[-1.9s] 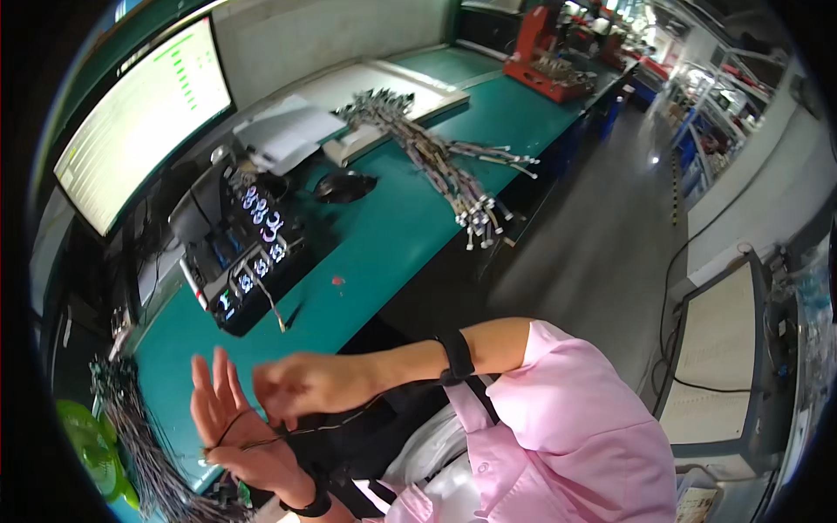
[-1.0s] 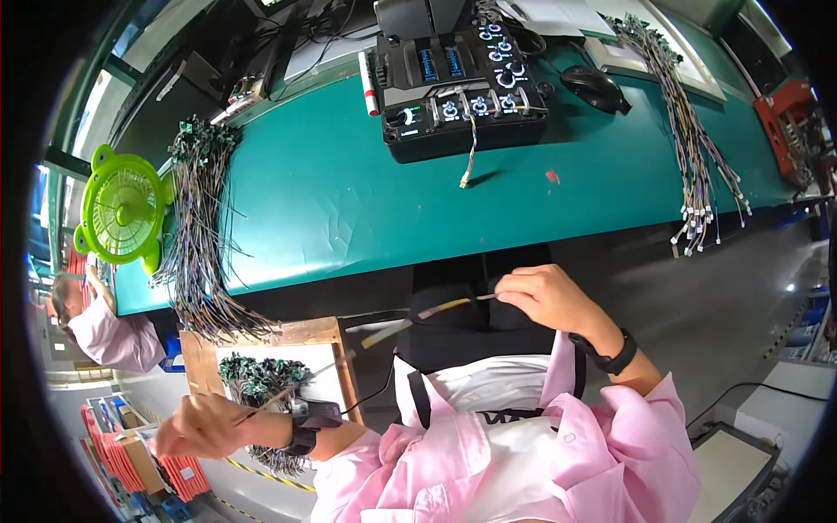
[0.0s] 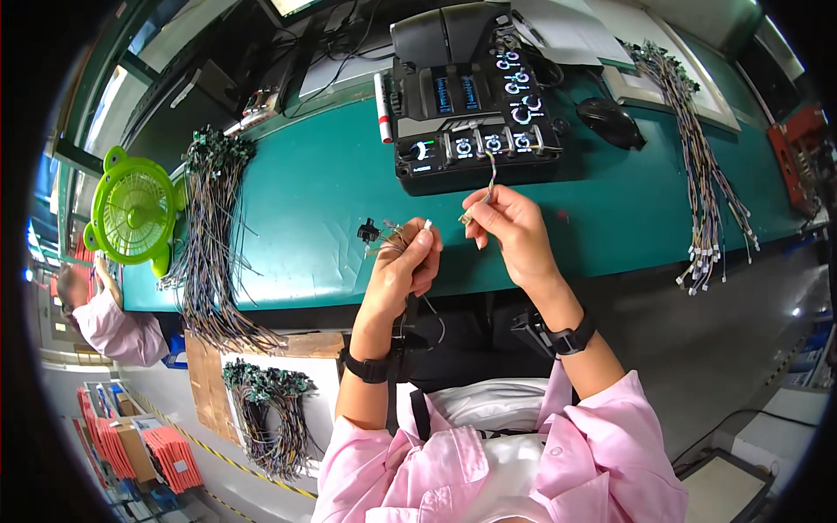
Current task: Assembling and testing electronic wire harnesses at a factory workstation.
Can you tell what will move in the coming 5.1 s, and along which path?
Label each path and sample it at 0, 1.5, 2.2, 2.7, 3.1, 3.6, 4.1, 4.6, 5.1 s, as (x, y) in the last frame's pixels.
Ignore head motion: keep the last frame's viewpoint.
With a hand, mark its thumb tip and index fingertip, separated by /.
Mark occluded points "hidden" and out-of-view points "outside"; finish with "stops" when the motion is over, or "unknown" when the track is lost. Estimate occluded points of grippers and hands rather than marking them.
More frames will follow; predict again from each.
wire harness with small circuit boards: (392, 242) (404, 232) (418, 229) (358, 359) (423, 327) (421, 334) (453, 294) stops
left hand: (426, 228)/(439, 254) (440, 228)/(439, 236) (461, 227)/(459, 232) (324, 298)/(345, 304) (434, 234)/(452, 251) (432, 237)/(451, 258) (472, 280)/(474, 302) (461, 279)/(472, 270) (461, 274)/(469, 285)
right hand: (474, 205)/(467, 205) (466, 211)/(458, 210) (473, 206)/(469, 212) (583, 154)/(574, 172) (555, 118)/(559, 138) (557, 141)/(567, 157) (471, 269)/(473, 266) (473, 255)/(484, 261) (475, 275)/(486, 273)

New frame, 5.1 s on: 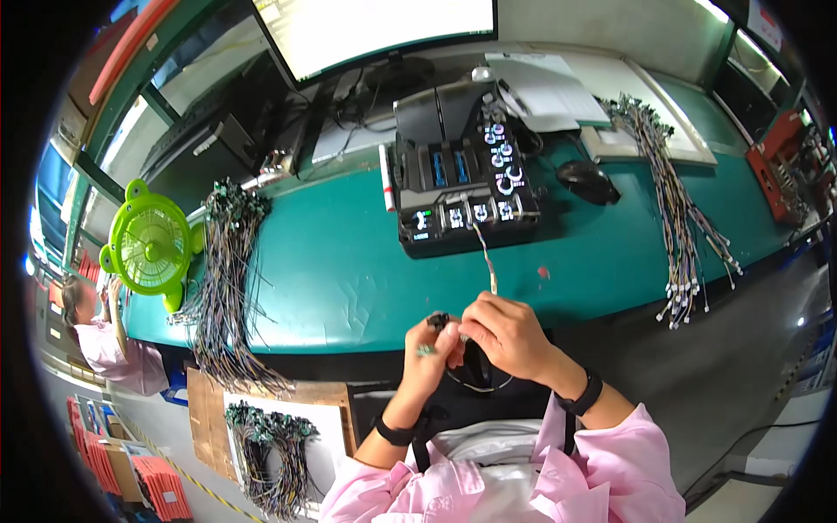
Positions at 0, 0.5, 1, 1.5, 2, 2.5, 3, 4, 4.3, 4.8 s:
wire harness with small circuit boards: (451, 346) (443, 350) (440, 349) (444, 349) (448, 351) (448, 344) (449, 342) (411, 336) (414, 339) (430, 340)
small silver metal tool: (454, 197) (454, 197) (454, 197) (454, 197) (454, 197) (454, 197) (454, 197) (449, 193) (436, 296) (449, 325)
left hand: (455, 326)/(462, 335) (451, 333)/(455, 337) (448, 335)/(452, 340) (455, 333)/(455, 343) (458, 337)/(460, 347) (452, 322)/(459, 346) (462, 327)/(465, 336) (413, 319)/(409, 293) (427, 325)/(418, 302) (443, 331)/(437, 307)
right hand: (467, 326)/(475, 324) (461, 338)/(469, 336) (454, 332)/(463, 332) (457, 335)/(468, 333) (464, 338)/(471, 336) (467, 331)/(472, 329) (469, 325)/(479, 327) (466, 188)/(471, 185) (446, 299)/(462, 290) (455, 334)/(468, 327)

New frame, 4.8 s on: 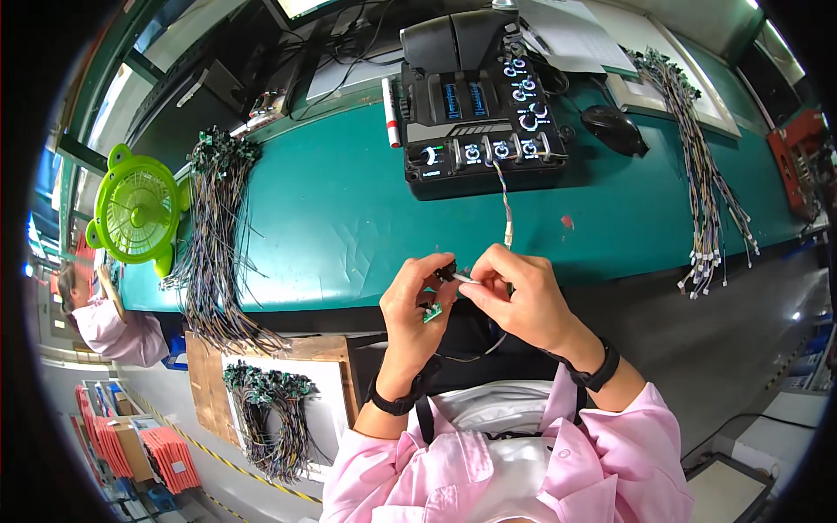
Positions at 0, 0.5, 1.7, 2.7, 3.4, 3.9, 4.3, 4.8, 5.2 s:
wire harness with small circuit boards: (439, 294) (441, 296) (442, 300) (444, 282) (411, 252) (452, 255) (457, 254) (464, 252) (469, 250)
small silver metal tool: (463, 278) (461, 282) (449, 274) (469, 250) (455, 134) stops
black throttle lever handle: (428, 44) (428, 44) (428, 44) (428, 44) (423, 46) (422, 94) (431, 56) (428, 50) (428, 50)
black throttle lever handle with buttons: (475, 37) (475, 37) (475, 37) (475, 37) (475, 37) (475, 37) (475, 37) (468, 82) (483, 41)
left hand: (453, 284)/(448, 256) (446, 290)/(451, 260) (447, 284)/(448, 258) (443, 265)/(446, 237) (445, 219)/(434, 176) (469, 223)/(457, 179) unknown
right hand: (469, 289)/(485, 281) (464, 284)/(480, 282) (457, 272)/(468, 270) (478, 242)/(484, 237) (427, 89)/(432, 73) (409, 123)/(426, 62) (450, 56)/(426, 40) (466, 104)/(469, 45) (450, 65)/(460, 19)

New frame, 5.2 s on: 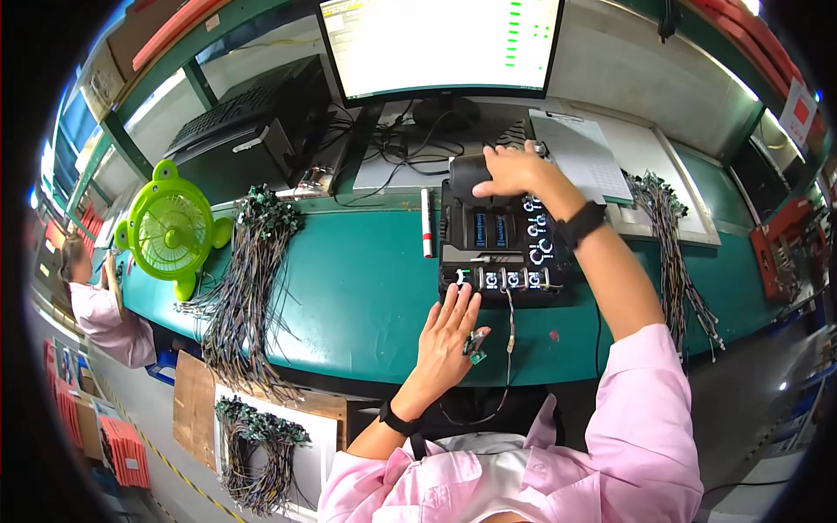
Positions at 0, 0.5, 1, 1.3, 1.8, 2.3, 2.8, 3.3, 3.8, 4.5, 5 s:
wire harness with small circuit boards: (475, 349) (474, 391) (493, 369) (503, 391) (322, 437) (238, 263) hidden hidden hidden hidden hidden
short test lead with connector: (511, 318) (502, 314) (507, 311) (520, 300) (496, 309) (502, 308) stops
left hand: (482, 332)/(477, 297) (491, 371)/(490, 360) (499, 362)/(496, 359) (500, 372)/(496, 371) (269, 384)/(255, 387) (227, 204)/(222, 200) (300, 297)/(308, 292) (419, 352)/(417, 358) (420, 357)/(417, 363) (435, 345)/(429, 349) (430, 345)/(424, 351)
right hand: (479, 196)/(492, 150) (497, 342)/(499, 345) (502, 336)/(504, 347) (510, 322)/(512, 335) (493, 330)/(494, 340) (494, 331)/(496, 341) (541, 335)/(537, 330) (679, 225)/(683, 226) (647, 195)/(653, 199) (680, 192)/(678, 191) (678, 183)/(673, 183)

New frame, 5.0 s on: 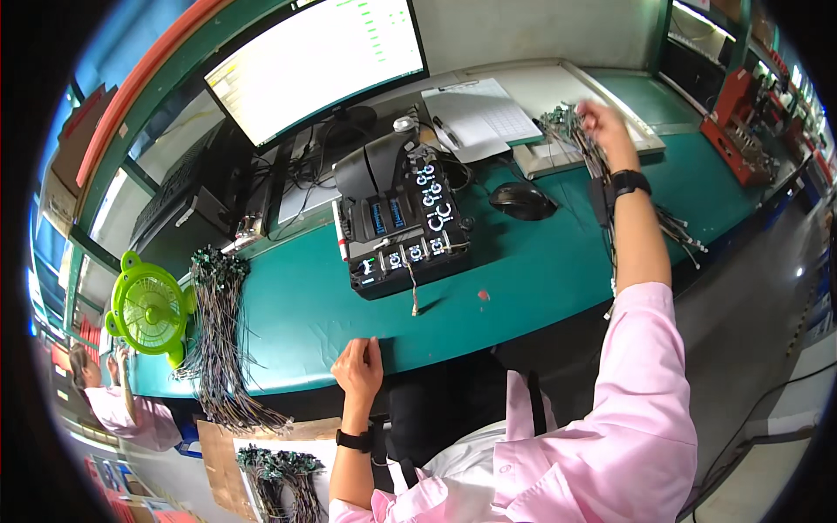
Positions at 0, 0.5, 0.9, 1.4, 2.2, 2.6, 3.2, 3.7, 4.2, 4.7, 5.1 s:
wire harness with small circuit boards: (599, 183) (523, 294) (448, 436) (433, 425) (393, 398) (311, 430) (323, 343) (293, 356) (370, 345) (384, 338) (386, 338)
left hand: (374, 338)/(370, 346) (411, 369)/(398, 354) (306, 410)/(343, 420) (179, 404)/(189, 405) (380, 401)/(371, 388) (350, 400)/(351, 402) (338, 335)/(340, 340) (323, 341)/(324, 347) (390, 335)/(393, 338) (403, 326)/(406, 328) (402, 328)/(403, 330)
right hand: (590, 100)/(584, 102) (562, 298)/(544, 302) (460, 441)/(460, 436) (501, 417)/(512, 412) (486, 396)/(481, 396) (439, 367)/(432, 345) (404, 322)/(403, 315) (431, 316)/(433, 309) (412, 308)/(407, 310) stops

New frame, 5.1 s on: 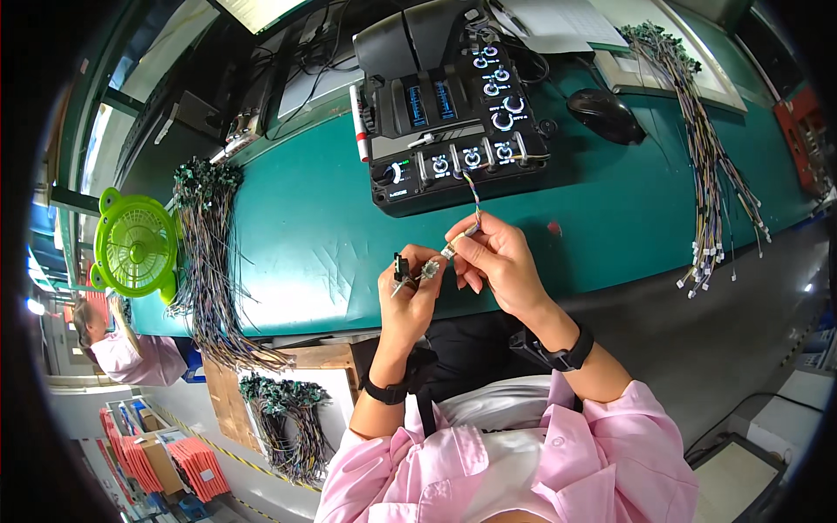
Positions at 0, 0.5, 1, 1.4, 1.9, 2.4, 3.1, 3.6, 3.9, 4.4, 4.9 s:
wire harness with small circuit boards: (415, 276) (422, 276) (416, 268) (382, 264) (405, 253) (420, 265) (442, 283) (442, 291) (442, 322) (437, 294) (426, 311)
left hand: (437, 262)/(438, 265) (444, 264)/(447, 266) (427, 258)/(433, 264) (403, 270)/(407, 257) (423, 256)/(437, 249) (439, 269)/(448, 269) (454, 283)/(468, 288) (446, 287)/(463, 302) (456, 310)/(451, 298) (449, 288)/(461, 294) (448, 291)/(452, 293)
right hand: (460, 239)/(451, 240) (463, 242)/(458, 245) (474, 238)/(467, 241) (562, 117)/(564, 136) (548, 117)/(553, 143) (482, 239)/(493, 232) (466, 284)/(483, 286) (464, 306)/(468, 302) (470, 298)/(473, 290) stops

